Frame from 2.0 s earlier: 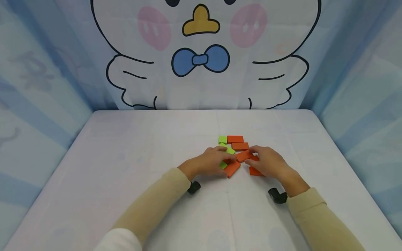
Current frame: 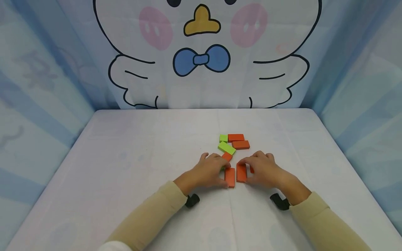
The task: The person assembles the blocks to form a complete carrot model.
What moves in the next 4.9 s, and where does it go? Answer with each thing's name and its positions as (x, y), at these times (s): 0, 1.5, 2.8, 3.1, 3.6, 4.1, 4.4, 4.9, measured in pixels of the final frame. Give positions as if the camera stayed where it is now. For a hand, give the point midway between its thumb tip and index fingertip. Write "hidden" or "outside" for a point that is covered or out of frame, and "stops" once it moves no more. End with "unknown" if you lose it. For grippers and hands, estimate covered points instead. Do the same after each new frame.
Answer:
orange rectangular block: (230, 177) (243, 179) stops
orange rectangular block: (241, 173) (252, 178) stops
orange rectangular block: (241, 144) (241, 144) (241, 144) (241, 145) (241, 147) (245, 150) (248, 155) (246, 155)
small orange square block: (256, 155) (256, 155) (259, 136) stops
left hand: (230, 177) (243, 179) stops
right hand: (243, 171) (254, 175) (248, 146) (246, 146) (245, 147) (247, 150) stops

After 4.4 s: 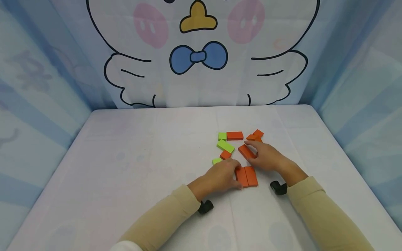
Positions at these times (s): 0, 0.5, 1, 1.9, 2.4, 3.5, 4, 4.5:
orange rectangular block: (247, 153) (245, 153) (248, 154) (264, 170) (266, 173) stops
left hand: (242, 177) (242, 177) (242, 177) (246, 175) (248, 175) (253, 174) (246, 160) (226, 144)
right hand: (247, 150) (245, 150) (247, 152) (262, 168) (263, 172) stops

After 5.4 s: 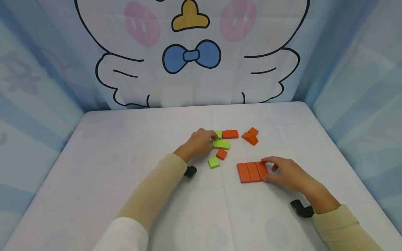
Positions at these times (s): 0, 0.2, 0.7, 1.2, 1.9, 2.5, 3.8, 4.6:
green rectangular block: (222, 144) (223, 144) (241, 149) (246, 155) (252, 157) stops
left hand: (215, 142) (217, 142) (235, 146) (242, 153) (249, 155) (250, 156) (223, 151) (226, 149)

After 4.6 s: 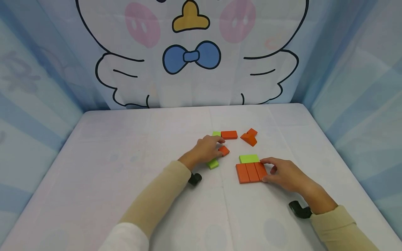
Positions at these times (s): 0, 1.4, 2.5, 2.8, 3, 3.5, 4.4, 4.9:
small orange square block: (224, 151) (236, 154) stops
left hand: (225, 149) (237, 151) (238, 155) (239, 154) (240, 155) (242, 160) stops
right hand: (261, 170) (262, 170) (262, 170) (262, 170) (262, 170) (261, 170) (254, 134) (259, 135)

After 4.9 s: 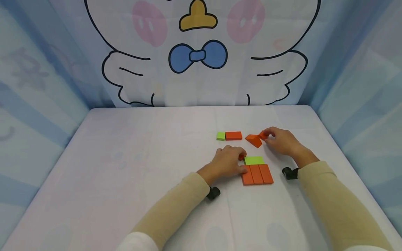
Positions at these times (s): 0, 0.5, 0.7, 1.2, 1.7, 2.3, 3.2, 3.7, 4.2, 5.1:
small orange square block: (241, 156) (241, 156) (241, 156) (241, 157) (241, 157) (241, 157) (237, 155) (229, 159) hidden hidden
small orange square block: (263, 136) (266, 138) (267, 142) (267, 150) (263, 152) (262, 153) (263, 153) (271, 159) (278, 166) (271, 189)
left hand: (247, 163) (247, 163) (247, 163) (247, 163) (247, 163) (247, 163) (242, 159) (233, 158) (244, 165) (252, 169)
right hand: (264, 136) (268, 137) (268, 140) (268, 149) (264, 152) (263, 153) (264, 153) (271, 158) (278, 165) (272, 188)

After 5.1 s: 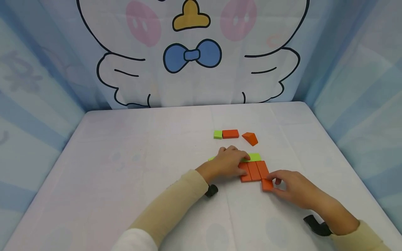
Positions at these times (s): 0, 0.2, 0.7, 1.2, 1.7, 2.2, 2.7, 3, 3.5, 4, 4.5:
small orange square block: hidden hidden hidden hidden hidden (224, 157) (225, 156) (230, 159) (244, 176) (255, 185) (255, 185)
left hand: (249, 166) (249, 166) (247, 168) (247, 168) (240, 161) (225, 156) (226, 156) (231, 158) (248, 176) (254, 184) (254, 183)
right hand: (269, 183) (268, 184) (268, 181) (268, 180) (261, 167) stops

